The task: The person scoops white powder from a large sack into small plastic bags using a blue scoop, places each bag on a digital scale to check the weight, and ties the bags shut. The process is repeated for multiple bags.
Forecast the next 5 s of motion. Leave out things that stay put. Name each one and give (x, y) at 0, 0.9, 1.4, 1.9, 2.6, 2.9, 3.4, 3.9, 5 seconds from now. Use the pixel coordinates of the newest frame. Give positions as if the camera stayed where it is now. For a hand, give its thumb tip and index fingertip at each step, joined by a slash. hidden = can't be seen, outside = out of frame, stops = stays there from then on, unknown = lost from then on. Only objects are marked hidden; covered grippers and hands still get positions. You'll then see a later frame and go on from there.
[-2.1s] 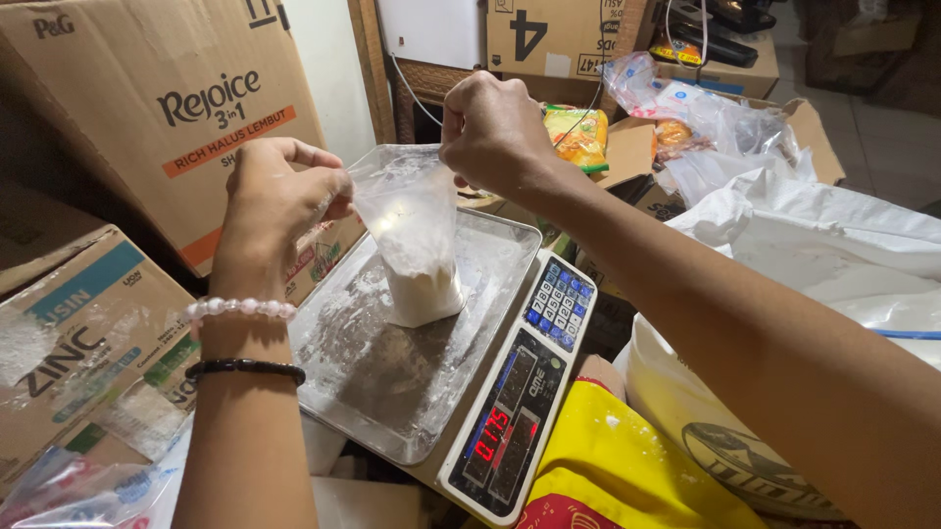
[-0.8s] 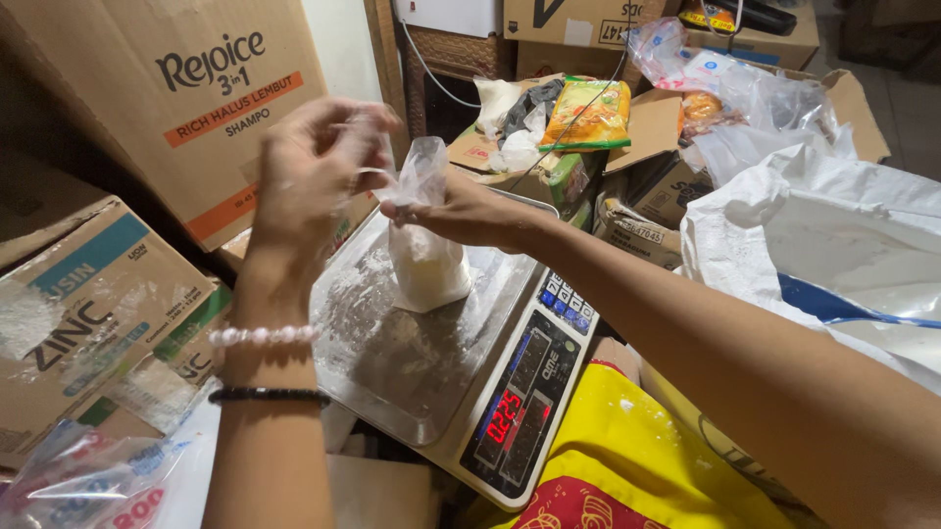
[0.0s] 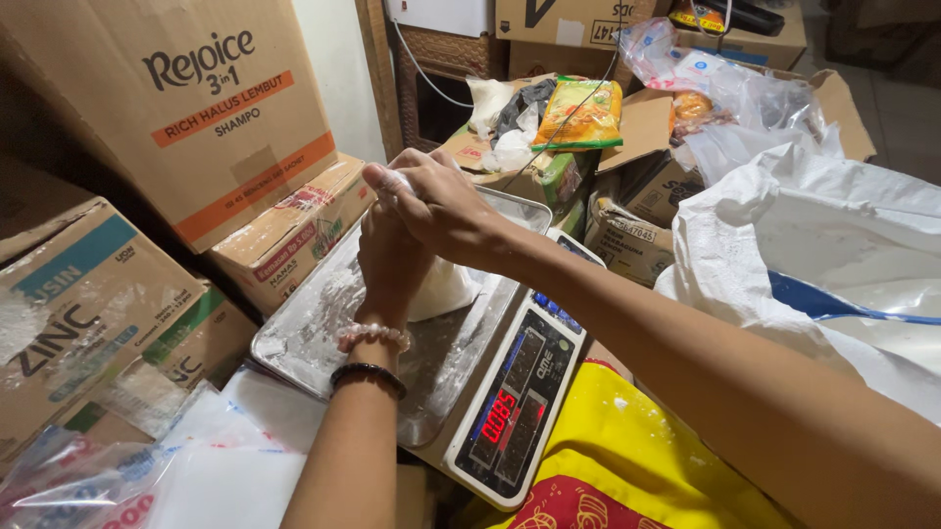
left hand: (434, 203)/(415, 207) (439, 194)/(430, 234) (421, 187)/(420, 232) (418, 183)/(419, 230) (426, 191)/(430, 225) (441, 201)/(450, 231) (449, 195)/(436, 224) (423, 191)/(407, 212) (403, 175)/(420, 223)
right hand: (374, 175)/(393, 212) (435, 242)/(460, 222) (422, 194)/(431, 251) (423, 230)/(428, 263) (421, 217)/(407, 212) (440, 172)/(433, 184) (427, 136)/(424, 149) (395, 170)/(390, 166) (398, 224)/(381, 242)

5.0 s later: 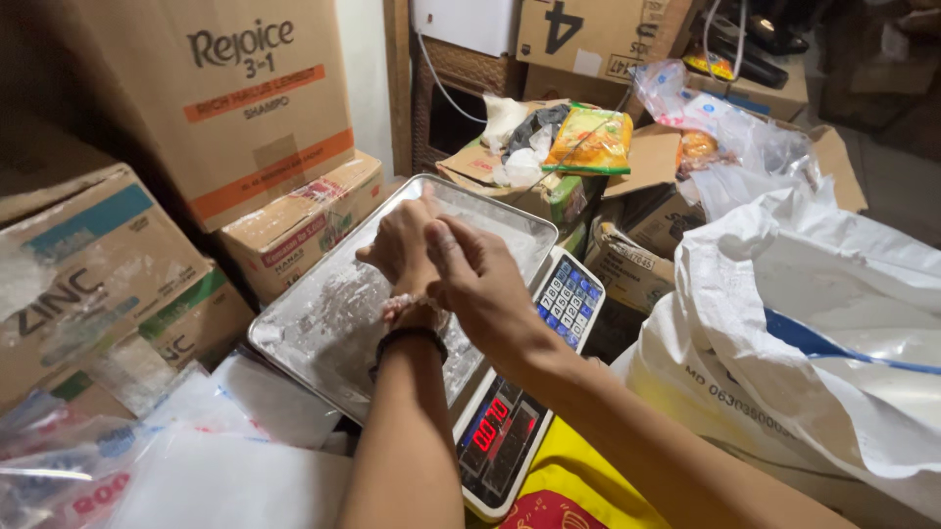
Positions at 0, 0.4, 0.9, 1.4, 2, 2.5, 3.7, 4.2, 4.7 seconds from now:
small plastic bag of white powder: (448, 275) (448, 272) (419, 260) (432, 265) (448, 270) (426, 266) (414, 287) (401, 294) (413, 288)
left hand: (431, 183)/(441, 231) (415, 174)/(434, 219) (413, 192)/(423, 209) (419, 190)/(425, 229) (411, 176)/(427, 229) (416, 186)/(417, 233) (415, 215)/(421, 239) (408, 219)/(403, 248) (417, 241)/(433, 190)
right hand: (433, 226)/(412, 242) (492, 240)/(478, 209) (431, 220)/(426, 216) (429, 232)/(411, 220) (459, 244)/(471, 204) (430, 214)/(403, 255) (455, 160)/(443, 153) (427, 226)/(435, 220) (420, 206)/(418, 205)

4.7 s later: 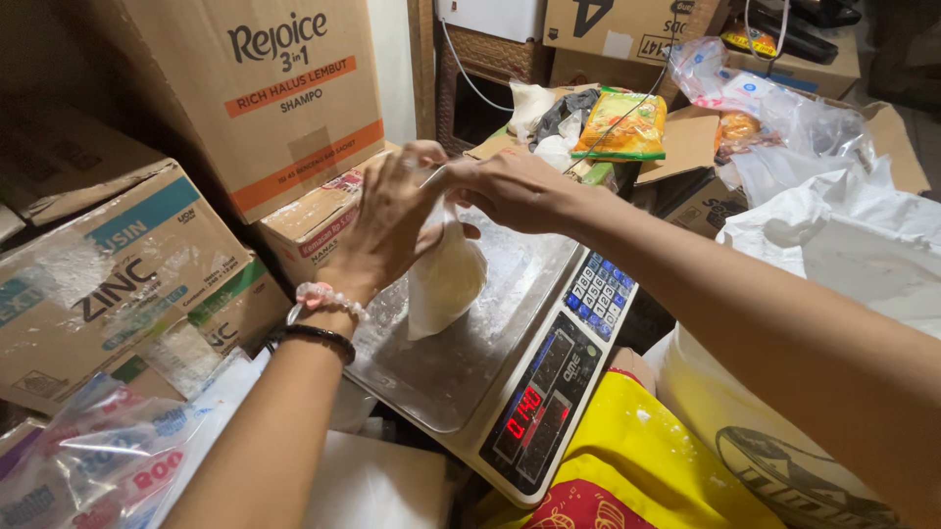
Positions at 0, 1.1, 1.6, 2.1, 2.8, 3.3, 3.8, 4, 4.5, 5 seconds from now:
small plastic bag of white powder: (445, 273) (456, 266) (459, 249) (462, 238) (462, 275) (454, 291) (455, 288) (457, 284) (471, 283) (466, 284)
left hand: (449, 226)/(464, 174) (447, 206)/(428, 216) (447, 207)/(440, 217) (460, 224)/(459, 237) (442, 253)/(439, 246) (424, 251)/(439, 243) (441, 233)/(440, 224) (441, 229)/(438, 224) (439, 219)/(447, 213) (438, 207)/(441, 217)
right hand: (452, 191)/(449, 190) (454, 191)/(446, 209) (466, 203)/(454, 226) (461, 235)/(446, 263) (452, 237)/(470, 179) (443, 247)/(461, 190) (445, 224)/(447, 211) (449, 217)/(452, 214) (458, 216)/(459, 210) (455, 242)/(447, 231)

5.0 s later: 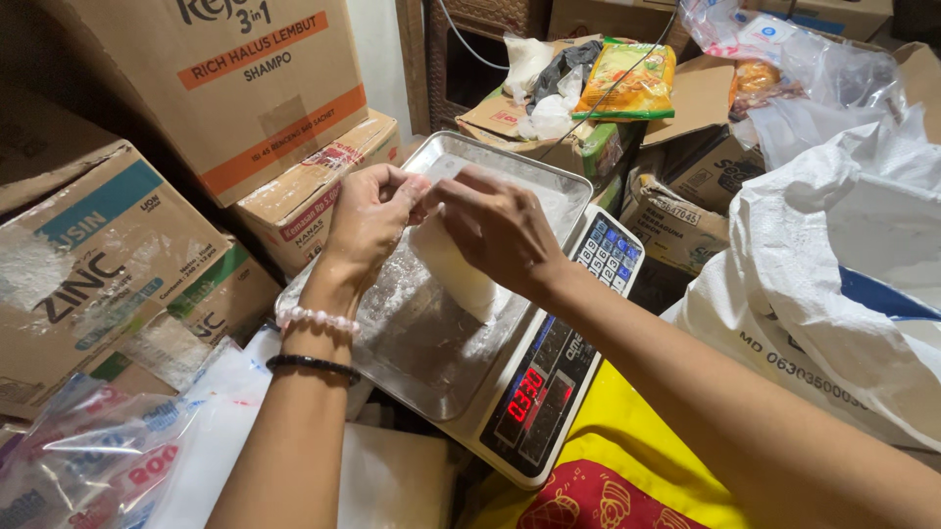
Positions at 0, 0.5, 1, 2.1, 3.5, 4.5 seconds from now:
small plastic bag of white powder: (459, 262) (460, 259) (461, 265) (455, 275) (508, 268) (818, 410)
left hand: (424, 176)/(429, 187) (437, 177)/(431, 186) (440, 207)/(445, 179) (437, 211)/(437, 203) (453, 221)/(458, 212) (845, 346)/(835, 333)
right hand: (444, 215)/(434, 203) (437, 195)/(448, 183) (441, 189)/(455, 184) (447, 160)/(448, 175) (565, 220)/(511, 239) outside/(831, 362)

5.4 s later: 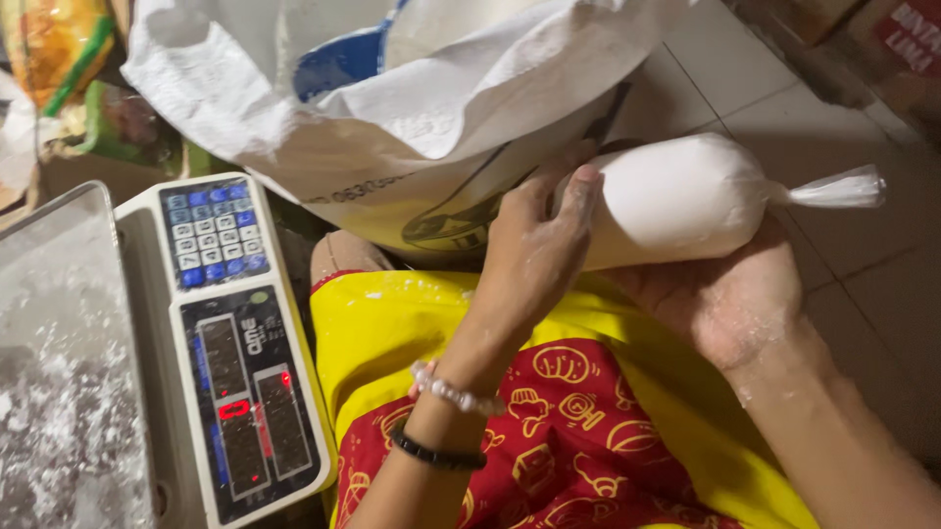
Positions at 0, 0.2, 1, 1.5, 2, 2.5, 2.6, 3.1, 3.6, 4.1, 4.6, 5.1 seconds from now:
small plastic bag of white powder: (676, 200) (705, 198) (714, 156) (690, 125) (666, 96) (666, 96) (666, 96) (666, 96) (666, 96) hidden hidden hidden
left hand: (586, 173)/(585, 165) (642, 162)/(658, 133) (713, 93)/(711, 71) (712, 122)/(717, 111) (711, 132)/(718, 128) (689, 149)/(696, 140) (682, 148)/(694, 137) (601, 144)/(606, 129) (422, 228)/(436, 199) (223, 416)/(234, 378) outside outside
right hand: (734, 166)/(645, 163) (773, 175)/(709, 160) (785, 146)/(744, 119) (761, 165)/(734, 126) (759, 162)/(727, 129) (741, 166)/(708, 133) (739, 161)/(696, 132) (673, 141)/(598, 133) (502, 189)/(434, 204) (273, 342)/(205, 383) (114, 526)/outside outside

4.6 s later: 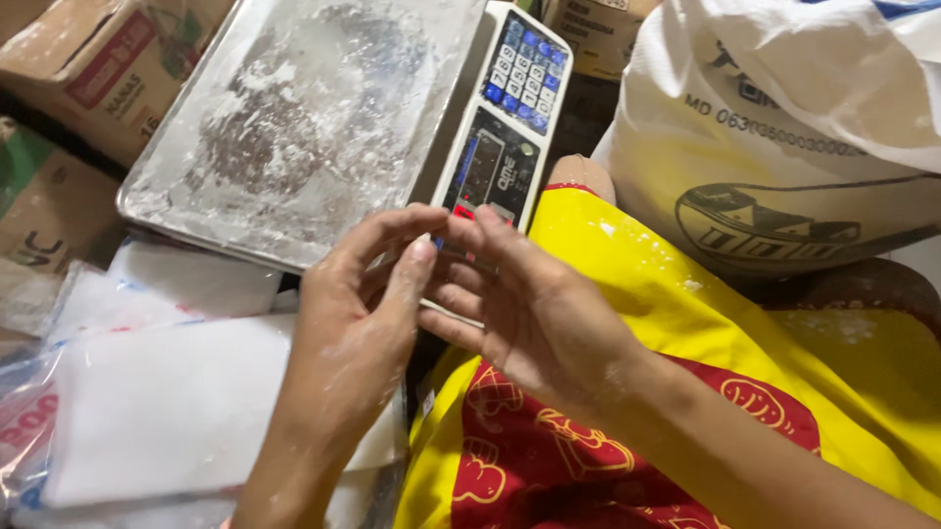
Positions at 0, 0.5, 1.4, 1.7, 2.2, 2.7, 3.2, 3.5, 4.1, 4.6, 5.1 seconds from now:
empty clear plastic bag: (221, 404) (221, 404) (221, 404) (221, 404) (213, 393) (220, 389) (420, 225) (474, 234) (528, 180) (500, 186) (515, 190)
empty clear plastic bag: hidden hidden hidden hidden hidden hidden (389, 244) (446, 255) (218, 349) (213, 408) (205, 413)
left hand: (429, 250)/(447, 228) (281, 343)/(294, 320) (317, 440)/(304, 340) (341, 455)/(318, 351) (331, 430)/(327, 403) (328, 398)/(306, 368) (321, 356)/(337, 364) (349, 376)/(363, 369) (131, 420)/(147, 425) (112, 486)/(97, 479) (114, 405)/(63, 399)
right hand: (486, 213)/(420, 227) (344, 416)/(290, 390) (362, 411)/(331, 401) (351, 388)/(347, 382) (359, 400)/(354, 383) (319, 378)/(329, 359) (393, 60)/(405, 96) outside/(508, 29) outside/(530, 32) (474, 1)/(462, 32) outside/(487, 12)

